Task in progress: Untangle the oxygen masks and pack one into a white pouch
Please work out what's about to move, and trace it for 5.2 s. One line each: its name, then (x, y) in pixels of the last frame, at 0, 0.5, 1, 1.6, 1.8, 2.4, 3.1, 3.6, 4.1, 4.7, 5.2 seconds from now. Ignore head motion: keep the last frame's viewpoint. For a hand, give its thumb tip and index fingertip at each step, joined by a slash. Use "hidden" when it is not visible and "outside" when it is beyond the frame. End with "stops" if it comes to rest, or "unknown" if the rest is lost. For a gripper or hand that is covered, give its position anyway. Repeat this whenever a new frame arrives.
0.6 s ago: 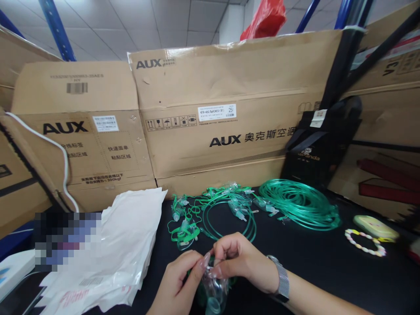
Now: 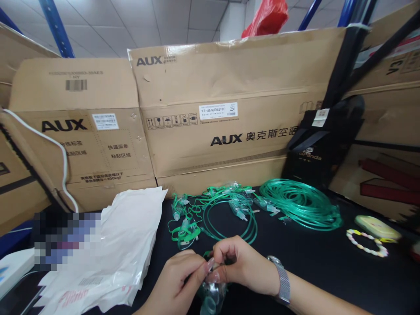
clear oxygen mask with green strap: (213, 290) (212, 285) (211, 279) (213, 282) (208, 287) (211, 281) (210, 275) (213, 278) (212, 276) (209, 279) (213, 264)
left hand: (210, 263)/(208, 291) (211, 257)/(209, 277) (207, 252)/(206, 271) (213, 257)/(207, 276) (212, 260)/(207, 277) (209, 260)/(206, 271) (205, 249)/(201, 265) (209, 258)/(208, 268) (210, 257)/(207, 268) (208, 254)/(205, 265) (216, 273)/(212, 254)
right hand: (210, 284)/(221, 271) (209, 275)/(218, 266) (212, 266)/(218, 261) (211, 272)/(221, 267) (214, 276)/(217, 270) (214, 273)/(215, 270) (218, 267)/(216, 254) (216, 259)/(214, 260) (212, 250)/(213, 267) (212, 254)/(217, 259) (216, 240)/(225, 254)

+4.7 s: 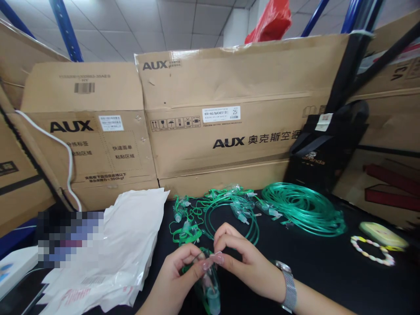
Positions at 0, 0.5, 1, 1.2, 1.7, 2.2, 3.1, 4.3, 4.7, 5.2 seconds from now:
clear oxygen mask with green strap: (210, 282) (214, 267) (215, 271) (214, 271) (214, 272) (214, 270) (211, 278) (216, 281) (212, 278) (215, 283)
left hand: (209, 257)/(206, 267) (217, 276)/(214, 257) (218, 276)/(214, 261) (217, 275)/(215, 264) (217, 273)/(214, 264) (216, 274)/(213, 266) (207, 259)/(204, 269) (211, 270)/(204, 287) (207, 263)/(198, 282) (214, 267)/(202, 287)
right hand: (214, 256)/(218, 262) (218, 242)/(227, 258) (214, 243)/(224, 258) (214, 240)/(225, 259) (213, 241)/(223, 258) (213, 241)/(224, 259) (215, 239)/(206, 250) (216, 252)/(221, 265) (216, 249)/(219, 264) (214, 252)/(223, 265)

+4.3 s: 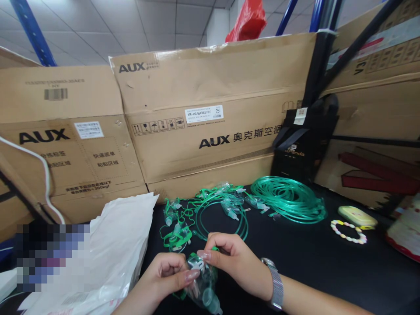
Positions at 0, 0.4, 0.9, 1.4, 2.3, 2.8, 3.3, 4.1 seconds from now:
clear oxygen mask with green strap: (202, 281) (199, 278) (202, 283) (205, 290) (204, 289) stops

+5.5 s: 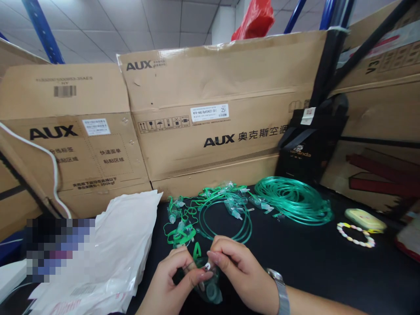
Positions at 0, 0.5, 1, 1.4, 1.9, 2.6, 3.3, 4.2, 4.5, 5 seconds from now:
left hand: (206, 267)/(196, 286) (205, 268)/(192, 287) (205, 269)/(192, 288) (209, 274)/(196, 291) (211, 273)/(202, 286) (210, 270)/(198, 287) (210, 275)/(189, 288) (190, 239)/(211, 270) (209, 268)/(204, 280) (209, 271)/(210, 277)
right hand: (208, 251)/(213, 272) (211, 265)/(210, 282) (203, 259)/(214, 271) (204, 257)/(214, 270) (203, 253)/(211, 267) (205, 248)/(208, 271) (201, 269)/(210, 269) (203, 264)/(214, 257) (201, 263)/(213, 258) (207, 256)/(216, 256)

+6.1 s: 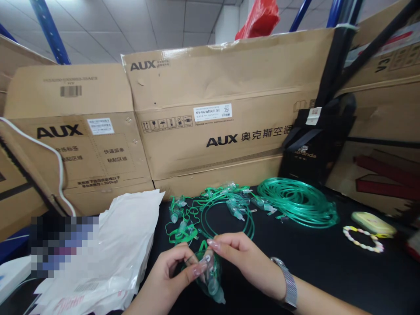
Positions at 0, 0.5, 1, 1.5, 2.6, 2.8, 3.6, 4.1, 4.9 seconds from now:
clear oxygen mask with green strap: (209, 273) (212, 278) (214, 289) (212, 284) (217, 284) (219, 302) (201, 293) (199, 288) (196, 290)
small loop of green tubing: (227, 220) (227, 220) (227, 220) (227, 220) (227, 220) (227, 220) (227, 220) (226, 219) (253, 168)
left hand: (203, 263)/(196, 277) (207, 269)/(199, 284) (210, 271)/(203, 286) (206, 270)/(200, 284) (200, 249)/(211, 268) (208, 260)/(215, 276) (189, 237)/(192, 239) (186, 237)/(190, 235) (192, 240)/(193, 244)
right hand: (209, 241)/(210, 267) (204, 250)/(214, 264) (210, 254)/(216, 268) (208, 248)/(213, 266) (202, 243)/(208, 264) (202, 244)/(210, 266) (218, 215)/(214, 221) (214, 245)/(216, 239) (248, 153)/(247, 152)

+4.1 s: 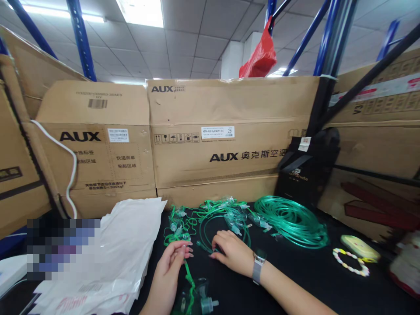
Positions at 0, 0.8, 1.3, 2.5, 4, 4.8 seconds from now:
clear oxygen mask with green strap: (197, 297) (194, 300) (198, 297) (161, 249) (187, 263) (184, 271)
small loop of green tubing: (224, 232) (251, 185) (249, 155) (274, 134) (236, 264) (237, 261)
left hand: (187, 245)/(190, 244) (192, 249)/(192, 254) (210, 312)/(198, 299) (173, 256)/(166, 262) (192, 248)/(187, 256) (186, 249)/(188, 247)
right hand: (211, 257)/(213, 251) (247, 171)/(246, 170) (264, 154)/(256, 160) (312, 128)/(303, 142) (214, 229)/(214, 239) (210, 232)/(214, 241)

